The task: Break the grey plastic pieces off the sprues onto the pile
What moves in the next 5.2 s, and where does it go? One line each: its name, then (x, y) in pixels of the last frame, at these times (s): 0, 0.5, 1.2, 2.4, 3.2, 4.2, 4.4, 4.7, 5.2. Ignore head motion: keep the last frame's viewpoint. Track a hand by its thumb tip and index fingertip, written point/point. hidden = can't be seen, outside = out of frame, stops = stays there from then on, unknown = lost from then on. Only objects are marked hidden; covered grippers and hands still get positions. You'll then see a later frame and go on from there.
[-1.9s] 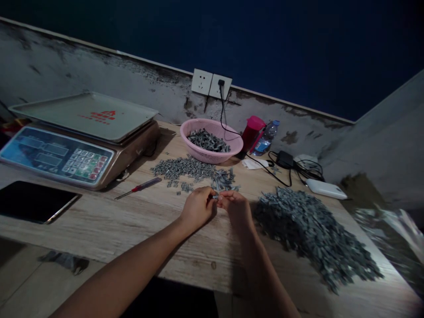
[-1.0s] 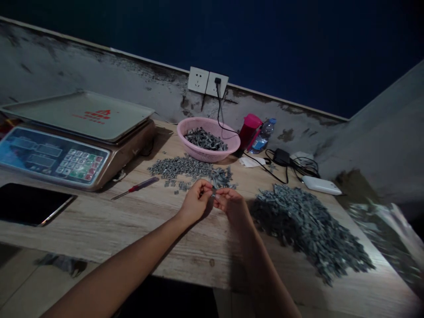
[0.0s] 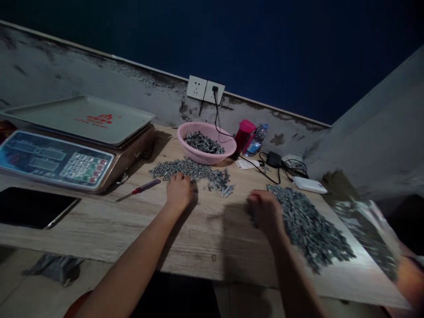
left hand: (189, 186)/(191, 182) (195, 190)/(197, 190) (215, 192)/(214, 187) (214, 194)/(213, 191) (221, 200)/(218, 186) (223, 203)/(220, 186) (223, 205)/(222, 188) (223, 206)/(221, 192) (219, 197)/(220, 192)
right hand: (251, 197)/(248, 196) (213, 188)/(210, 190) (229, 196)/(226, 194) (229, 193)/(231, 187) (223, 198)/(225, 190) (223, 204)/(223, 191) (222, 204)/(224, 191) (222, 201)/(222, 199) (227, 198)/(225, 193)

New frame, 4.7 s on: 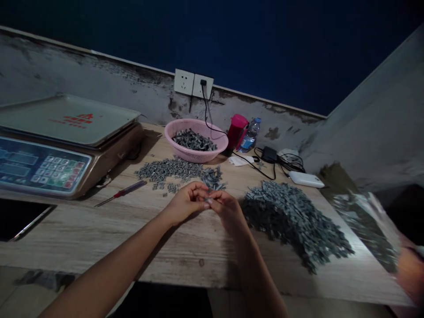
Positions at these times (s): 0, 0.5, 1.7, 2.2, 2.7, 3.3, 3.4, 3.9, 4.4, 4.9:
left hand: (210, 206)/(209, 191) (206, 196)/(207, 191) (204, 202)/(210, 201) (207, 198)/(204, 193) (208, 196)/(204, 196) (204, 200)/(205, 193) (203, 200)/(206, 193) (202, 200)/(208, 193) (204, 201)/(211, 192) (204, 198)/(205, 193)
right hand: (209, 200)/(210, 198) (213, 197)/(212, 192) (204, 206)/(210, 202) (208, 196)/(211, 195) (212, 197)/(210, 195) (211, 200)/(207, 190) stops

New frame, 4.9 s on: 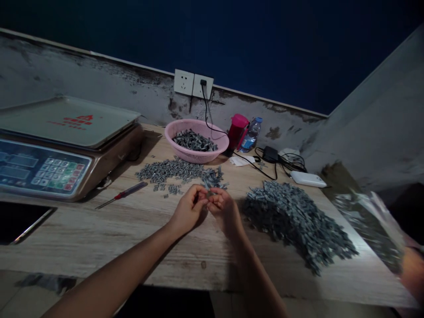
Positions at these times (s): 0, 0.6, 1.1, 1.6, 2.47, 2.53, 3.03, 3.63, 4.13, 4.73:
small grey plastic pieces: (209, 194) (209, 201) (209, 201) (209, 199) (208, 203) (214, 203) hidden hidden hidden hidden
small grey plastic pieces: hidden hidden hidden hidden hidden hidden hidden (217, 191) (219, 197) (211, 204)
left hand: (205, 200)/(207, 195) (207, 203)/(213, 201) (206, 203)/(212, 201) (205, 199)/(208, 197) (205, 203)/(208, 202) (200, 198)/(205, 198) (187, 194)/(192, 192) (175, 188)/(178, 187) (184, 189)/(184, 188) (194, 193)/(199, 191)
right hand: (207, 203)/(211, 190) (213, 202)/(215, 194) (211, 200)/(212, 195) (208, 201)/(210, 196) (214, 204)/(213, 200) (219, 205)/(217, 202) (228, 198)/(223, 197) (218, 196)/(216, 192) (221, 195)/(221, 189) (211, 200)/(210, 194)

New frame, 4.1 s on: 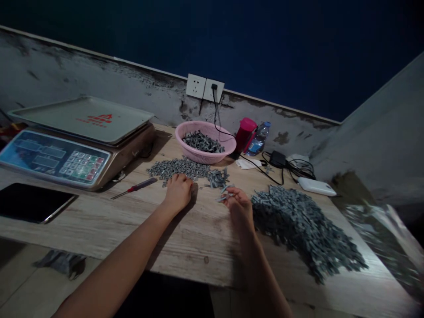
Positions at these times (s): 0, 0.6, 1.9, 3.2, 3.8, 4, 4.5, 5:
small grey plastic pieces: (224, 197) (217, 202) (221, 211) (215, 196) (215, 200) (215, 201) (213, 203) (211, 199)
left hand: (191, 187)/(191, 186) (200, 191)/(205, 190) (219, 209)/(217, 202) (213, 199)/(215, 195) (218, 204)/(219, 199) (218, 204)/(220, 201) (216, 204)/(218, 203) (215, 202)/(217, 199)
right hand: (226, 195)/(227, 190) (216, 198)/(216, 193) (219, 209)/(219, 200) (221, 199)/(222, 198) (221, 201)/(222, 202) (220, 203)/(223, 202) (218, 201)/(221, 200) (219, 199)/(223, 199)

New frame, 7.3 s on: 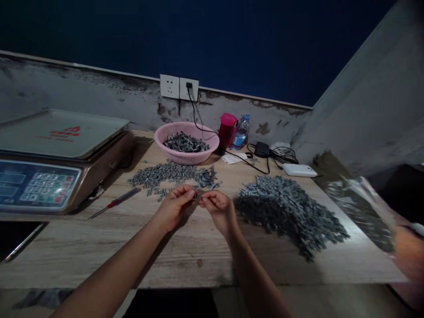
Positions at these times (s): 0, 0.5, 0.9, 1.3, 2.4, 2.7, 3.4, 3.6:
left hand: (196, 192)/(193, 192) (201, 198)/(197, 194) (198, 201)/(198, 195) (199, 202)/(199, 197) (200, 203)/(198, 196) (204, 203)/(199, 196) (201, 201)/(202, 197) (203, 202)/(204, 198)
right hand: (203, 198)/(203, 197) (206, 198)/(204, 198) (205, 201)/(202, 193) (203, 204)/(205, 193) (201, 207)/(201, 193) (199, 206)/(201, 193) (207, 201)/(209, 195) (206, 201)/(209, 199)

